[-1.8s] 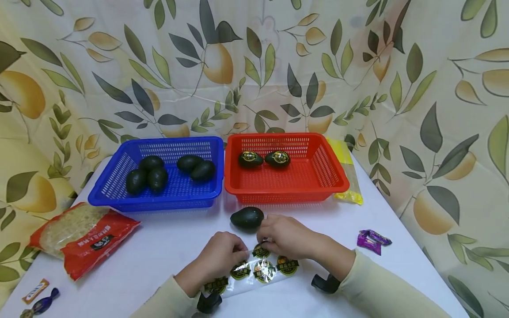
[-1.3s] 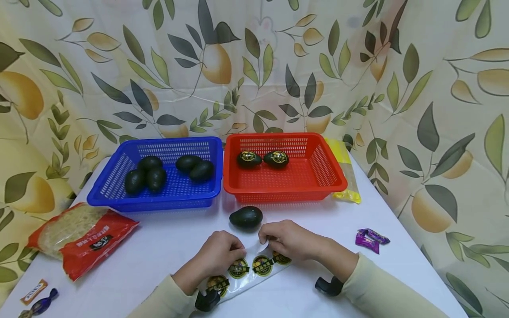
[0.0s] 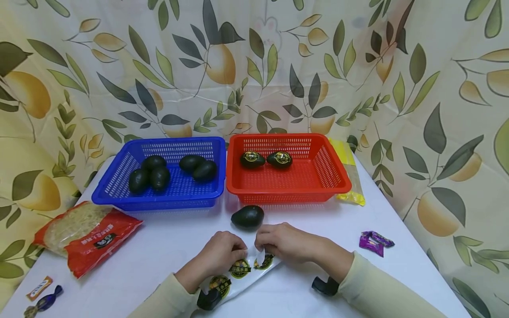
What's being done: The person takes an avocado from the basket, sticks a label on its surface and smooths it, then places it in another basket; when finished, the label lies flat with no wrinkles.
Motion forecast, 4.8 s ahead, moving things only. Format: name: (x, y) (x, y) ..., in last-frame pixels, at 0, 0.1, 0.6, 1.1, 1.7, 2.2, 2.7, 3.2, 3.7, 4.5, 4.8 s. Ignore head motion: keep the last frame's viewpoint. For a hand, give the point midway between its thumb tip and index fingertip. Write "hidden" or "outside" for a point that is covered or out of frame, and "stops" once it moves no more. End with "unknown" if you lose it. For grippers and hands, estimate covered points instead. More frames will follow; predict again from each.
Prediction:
round black and gold sticker: (261, 255) (262, 255) (256, 246) (254, 244) (255, 248) (249, 232) (252, 216) (252, 216) stops
left hand: (256, 255) (256, 254) (263, 253) (259, 248) (260, 249) (255, 231) (257, 212) (257, 214) (256, 215) (258, 215) (262, 215)
right hand: (270, 250) (271, 251) (264, 245) (266, 241) (269, 243) (264, 235) (269, 220) (269, 219) (271, 223) (271, 217) (263, 216)

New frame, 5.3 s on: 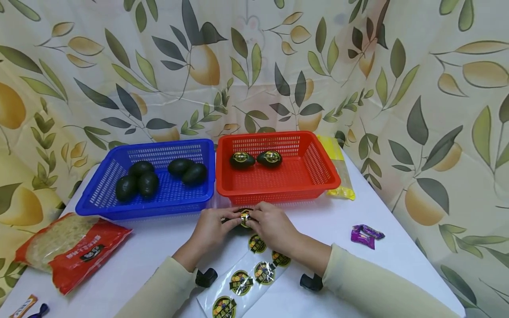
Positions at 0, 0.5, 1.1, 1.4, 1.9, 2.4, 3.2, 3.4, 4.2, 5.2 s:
dark green avocado: (244, 221) (243, 220) (240, 223) (260, 220) (281, 138) (289, 146) (292, 160) stops
round black and gold sticker: (246, 217) (245, 218) (242, 221) (265, 217) (287, 135) (292, 143) hidden hidden (296, 157) (296, 157)
left hand: (252, 218) (250, 220) (245, 217) (247, 203) (246, 195) (246, 194) (246, 193) (245, 194) (193, 202) (192, 201)
right hand: (256, 221) (252, 219) (249, 224) (267, 221) (292, 142) (299, 146) (296, 154) (288, 150) (198, 155) (200, 178)

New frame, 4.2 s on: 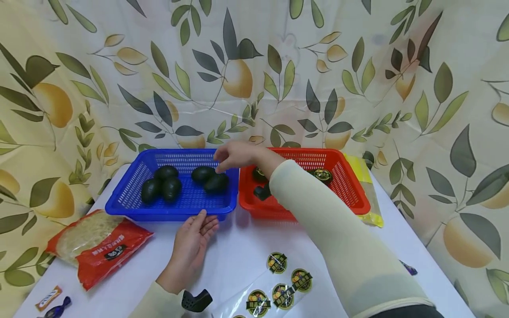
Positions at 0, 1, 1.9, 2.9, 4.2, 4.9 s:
dark green avocado: (216, 184) (212, 188) (228, 176) (263, 236) stops
left hand: (216, 211) (215, 211) (215, 212) (223, 215) (271, 234) (271, 233)
right hand: (225, 165) (223, 187) (236, 178) (269, 235) (290, 257) (299, 259)

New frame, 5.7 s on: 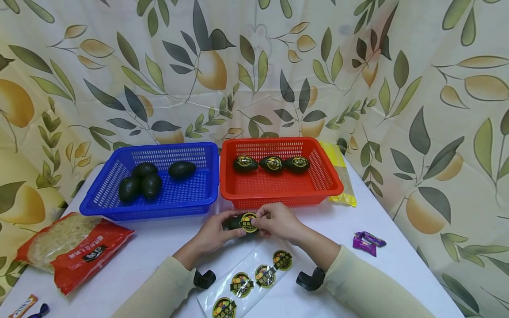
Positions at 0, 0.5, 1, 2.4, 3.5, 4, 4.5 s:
dark green avocado: (243, 223) (243, 224) (244, 225) (244, 225) (246, 224) (245, 223) (257, 220)
round black and gold sticker: (249, 223) (249, 222) (249, 222) (246, 221) (249, 219) (247, 220) (263, 216)
left hand: (254, 222) (254, 220) (255, 222) (254, 218) (251, 221) (249, 221) (248, 206)
right hand: (264, 224) (263, 223) (262, 223) (253, 219) (256, 221) (252, 224) (265, 222)

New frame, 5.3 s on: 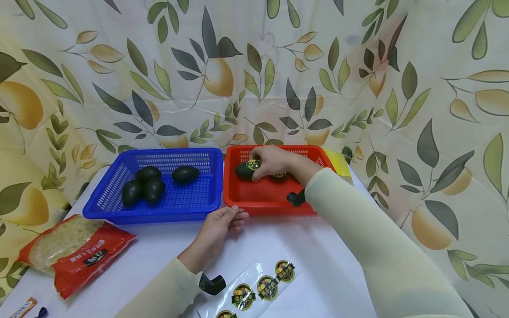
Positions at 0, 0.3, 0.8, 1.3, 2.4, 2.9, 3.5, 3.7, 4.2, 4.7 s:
dark green avocado: (250, 170) (248, 180) (248, 187) (256, 191) stops
dark green avocado: (185, 175) (185, 175) (185, 175) (185, 175) (184, 175) (183, 175) (182, 176) (178, 164) (193, 170) (231, 227)
clear sticker backing sheet: (249, 289) (249, 289) (249, 289) (248, 287) (248, 272) stops
round black and gold sticker: (254, 164) (247, 173) (254, 182) (262, 190) stops
left hand: (250, 209) (249, 210) (234, 226) (221, 293) (217, 264) (194, 224) (179, 212) stops
right hand: (261, 172) (258, 182) (258, 186) (250, 166) (196, 174) (187, 171) (189, 175) (185, 167) (198, 173) (235, 228)

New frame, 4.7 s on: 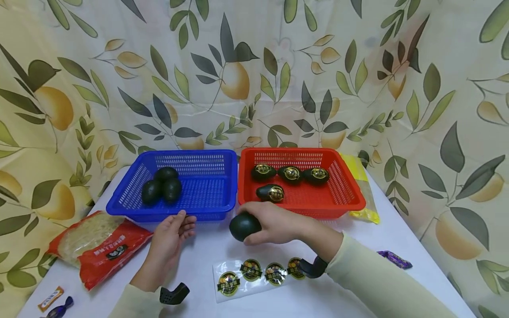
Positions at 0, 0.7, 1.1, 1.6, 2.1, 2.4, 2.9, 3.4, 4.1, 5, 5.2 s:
dark green avocado: (245, 227) (257, 236) stops
round black and gold sticker: (228, 284) (228, 284) (228, 284) (232, 272) (236, 269) (236, 267) (247, 264) (253, 247) (258, 229) stops
left hand: (196, 211) (226, 260) (235, 280) (234, 271) (236, 267) (235, 275) (243, 267) (259, 249) (264, 231) (260, 233) (258, 230)
right hand: (250, 228) (262, 236) (262, 234) (245, 268) (244, 278) (250, 270) (255, 267) (268, 245) (274, 232) (275, 229) (270, 230)

